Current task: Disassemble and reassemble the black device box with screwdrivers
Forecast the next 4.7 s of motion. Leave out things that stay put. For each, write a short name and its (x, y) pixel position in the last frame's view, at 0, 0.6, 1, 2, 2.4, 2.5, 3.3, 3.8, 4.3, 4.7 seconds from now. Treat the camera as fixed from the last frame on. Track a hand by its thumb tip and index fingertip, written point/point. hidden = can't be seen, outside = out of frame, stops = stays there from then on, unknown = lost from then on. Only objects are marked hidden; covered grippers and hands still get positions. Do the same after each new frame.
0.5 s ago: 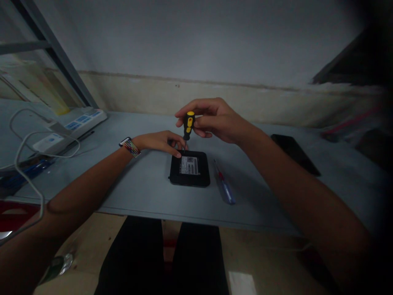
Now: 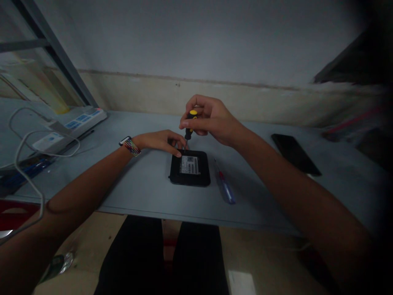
right hand: (179, 127)/(188, 115) (183, 128)/(174, 118) (181, 123)/(180, 115) (185, 116)/(180, 111) (185, 116)/(180, 111) (184, 119)/(178, 113) (188, 116)/(179, 119) (182, 124)/(183, 116) (179, 120)/(187, 112) (181, 121)/(179, 115)

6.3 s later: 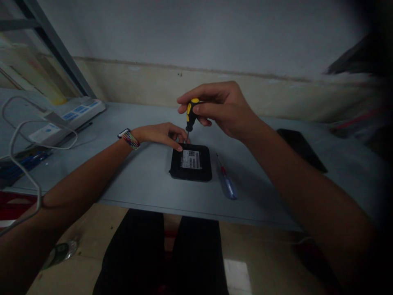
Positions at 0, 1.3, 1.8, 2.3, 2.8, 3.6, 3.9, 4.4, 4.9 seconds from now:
black and yellow screwdriver: (191, 119) (197, 109) (200, 105) (213, 106) (232, 131) (224, 141) (223, 141) (220, 148) (222, 149)
tiny dark screw: hidden (185, 141) (175, 137) (165, 132) (155, 129) stops
left hand: (182, 152)/(189, 146) (184, 145)/(184, 144) (156, 131)/(155, 131) (164, 125)/(164, 122) (194, 184)/(210, 158) stops
right hand: (188, 109)/(182, 103) (198, 98)/(191, 85) (198, 92)/(196, 80) (215, 91)/(213, 69) (233, 118)/(249, 107) (223, 138)/(237, 119) (224, 137)/(239, 119) (219, 149)/(227, 132) (227, 143)/(220, 137)

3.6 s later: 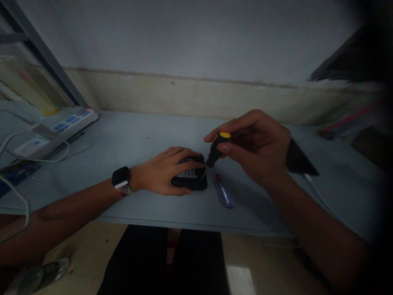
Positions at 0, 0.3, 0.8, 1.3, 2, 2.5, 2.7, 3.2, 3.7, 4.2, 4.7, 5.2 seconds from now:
black and yellow screwdriver: (215, 152) (214, 152) (212, 160) (213, 161) (217, 162) (212, 159) (217, 161) (215, 158) (217, 157) (220, 160) (215, 159) (222, 161)
right hand: (214, 149)/(226, 131) (215, 148)/(228, 131) (211, 160)/(217, 144) (218, 154)/(210, 149) (209, 170)/(225, 148) (223, 147)/(216, 149) (224, 154)/(221, 153) (221, 148)/(207, 144) (207, 165)/(219, 146) (227, 155)/(211, 148) (215, 162)/(211, 150) (212, 170)/(222, 149)

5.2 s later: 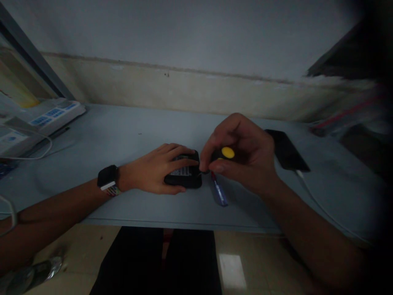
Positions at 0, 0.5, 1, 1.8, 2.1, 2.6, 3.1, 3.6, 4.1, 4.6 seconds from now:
black and yellow screwdriver: (216, 160) (208, 157) (211, 160) (209, 159) (207, 155) (206, 156) (210, 152) (209, 153) (209, 158) (211, 156)
right hand: (205, 170)/(216, 147) (220, 150)/(197, 142) (204, 169)/(213, 147) (206, 167)/(209, 146) (218, 145)/(196, 142) (207, 158)/(203, 143) (204, 157)/(205, 134) (216, 154)/(195, 138) (201, 171)/(205, 148) (222, 151)/(198, 144)

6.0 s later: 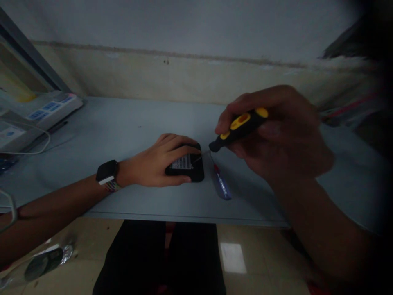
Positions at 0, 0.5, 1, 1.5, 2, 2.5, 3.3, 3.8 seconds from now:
black and yellow screwdriver: (232, 133) (232, 125) (232, 124) (232, 120) (227, 123) (220, 127) (216, 131) (214, 132)
tiny dark screw: (192, 164) (186, 155) (186, 155) (155, 138) (138, 130) hidden hidden hidden
left hand: (190, 183)/(200, 156) (186, 159)/(185, 155) (184, 157)/(186, 157) (156, 137)/(156, 134) (137, 127)/(136, 127) (139, 127)/(142, 127) (136, 127)/(136, 129) (137, 125)/(135, 126)
right hand: (246, 125)/(238, 108) (249, 120)/(247, 97) (247, 118)/(243, 96) (249, 110)/(247, 89) (249, 108)/(237, 96) (240, 109)/(224, 103) (233, 116)/(221, 109) (226, 118)/(214, 111)

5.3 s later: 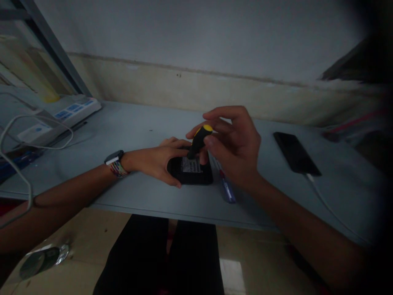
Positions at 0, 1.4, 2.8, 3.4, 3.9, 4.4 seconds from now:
black and yellow screwdriver: (198, 143) (182, 155) (188, 151) (187, 150) stops
left hand: (180, 193)/(199, 162) (182, 190)/(191, 167) unknown
right hand: (202, 144)/(206, 121) (185, 147)/(184, 148) (172, 160)/(189, 139) (175, 153)/(180, 137) (194, 137)/(178, 138) (175, 149)/(184, 135)

